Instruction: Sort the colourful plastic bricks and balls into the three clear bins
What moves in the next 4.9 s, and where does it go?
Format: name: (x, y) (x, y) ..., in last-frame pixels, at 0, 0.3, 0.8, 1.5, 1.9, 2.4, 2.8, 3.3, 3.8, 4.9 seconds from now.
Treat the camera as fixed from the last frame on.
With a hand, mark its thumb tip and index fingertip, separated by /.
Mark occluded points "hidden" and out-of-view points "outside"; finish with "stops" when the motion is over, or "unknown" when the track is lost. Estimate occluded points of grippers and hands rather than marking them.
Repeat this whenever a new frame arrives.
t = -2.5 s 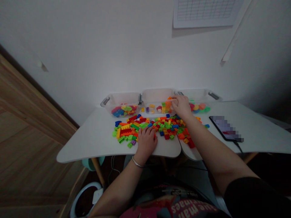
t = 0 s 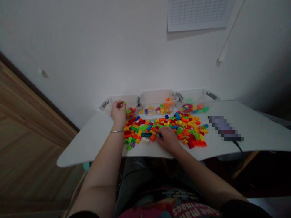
orange brick: hidden hidden hidden hidden hidden hidden (164, 132) (164, 124) (170, 98) hidden
left hand: (126, 104)/(124, 103) (126, 106)/(128, 104) (129, 106)/(131, 106) (149, 131)/(151, 123) (149, 136)/(150, 129) (150, 134)/(151, 129) (151, 136)/(149, 128) stops
right hand: (158, 137)/(156, 133) (158, 136)/(156, 134) (158, 136)/(156, 135) (156, 139)/(154, 134) (155, 139)/(153, 134) (158, 136)/(157, 133) (160, 133)/(160, 129) (164, 126)/(166, 123) (169, 99)/(173, 98) (167, 111)/(166, 108)

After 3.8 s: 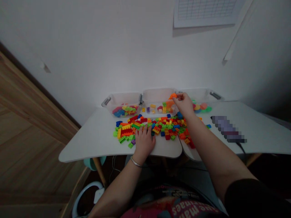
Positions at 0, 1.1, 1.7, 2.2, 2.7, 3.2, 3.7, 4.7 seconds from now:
small orange brick: hidden hidden hidden hidden hidden (165, 122) (171, 96) hidden
right hand: (173, 97)/(176, 97) (170, 109)/(169, 107) (160, 134)/(157, 129) (163, 134)/(158, 128) (162, 133)/(158, 130) (166, 124)/(165, 121) (171, 98)/(172, 95) (168, 101)/(166, 98)

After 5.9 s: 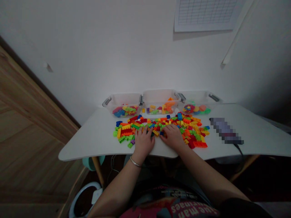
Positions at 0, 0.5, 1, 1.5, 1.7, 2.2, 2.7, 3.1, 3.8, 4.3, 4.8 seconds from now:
blue brick: (162, 133) (162, 133) (162, 133) (161, 131) (163, 127) (174, 99) (162, 98) (157, 112) stops
right hand: (161, 135)/(163, 133) (161, 134)/(162, 132) (161, 134)/(162, 132) (162, 133)/(162, 131) (165, 128)/(165, 126) (174, 101)/(175, 100) (162, 99)/(163, 99) (161, 100)/(163, 102) (160, 126)/(158, 124) (159, 130)/(159, 127) (160, 129)/(159, 128)

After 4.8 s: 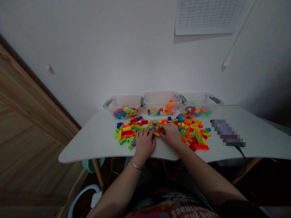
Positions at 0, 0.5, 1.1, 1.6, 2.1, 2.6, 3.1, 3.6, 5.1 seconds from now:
red brick: (161, 130) (166, 111) (164, 101) hidden hidden hidden hidden hidden hidden
lime green brick: hidden hidden hidden hidden (164, 131) (163, 133) (164, 131) (174, 106) hidden
right hand: (161, 131)/(160, 130) (166, 114)/(166, 110) (165, 102)/(165, 101) (166, 104)/(164, 103) (165, 123)/(163, 121) (163, 135)/(162, 132) (164, 132)/(163, 130) (174, 109)/(175, 106) (171, 108)/(172, 102)

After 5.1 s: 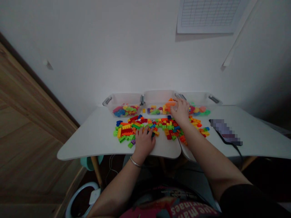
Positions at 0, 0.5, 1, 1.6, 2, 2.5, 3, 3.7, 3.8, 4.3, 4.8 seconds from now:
lime green square brick: hidden (164, 127) (164, 127) (163, 127) (164, 124) (174, 99) (167, 100) hidden hidden hidden hidden
right hand: (172, 107)/(172, 101) (163, 129)/(165, 125) (163, 130)/(164, 125) (164, 129)/(163, 126) (165, 125)/(165, 121) (175, 102)/(176, 98) (168, 101)/(169, 99) (166, 112)/(164, 108) (163, 119)/(161, 115) (161, 130)/(159, 124) (162, 130)/(159, 126)

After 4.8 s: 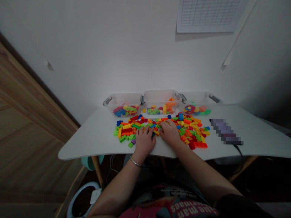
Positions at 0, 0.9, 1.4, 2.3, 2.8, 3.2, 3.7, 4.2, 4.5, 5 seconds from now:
lime green brick: (160, 128) (161, 125) (171, 107) hidden hidden hidden hidden hidden hidden hidden
right hand: (162, 130)/(159, 126) (161, 127)/(160, 124) (170, 109)/(171, 105) (165, 101)/(165, 101) (165, 106)/(165, 102) (158, 128)/(154, 125) (160, 128)/(156, 125) (159, 129)/(157, 127) (161, 129)/(158, 127) (162, 123)/(163, 121)

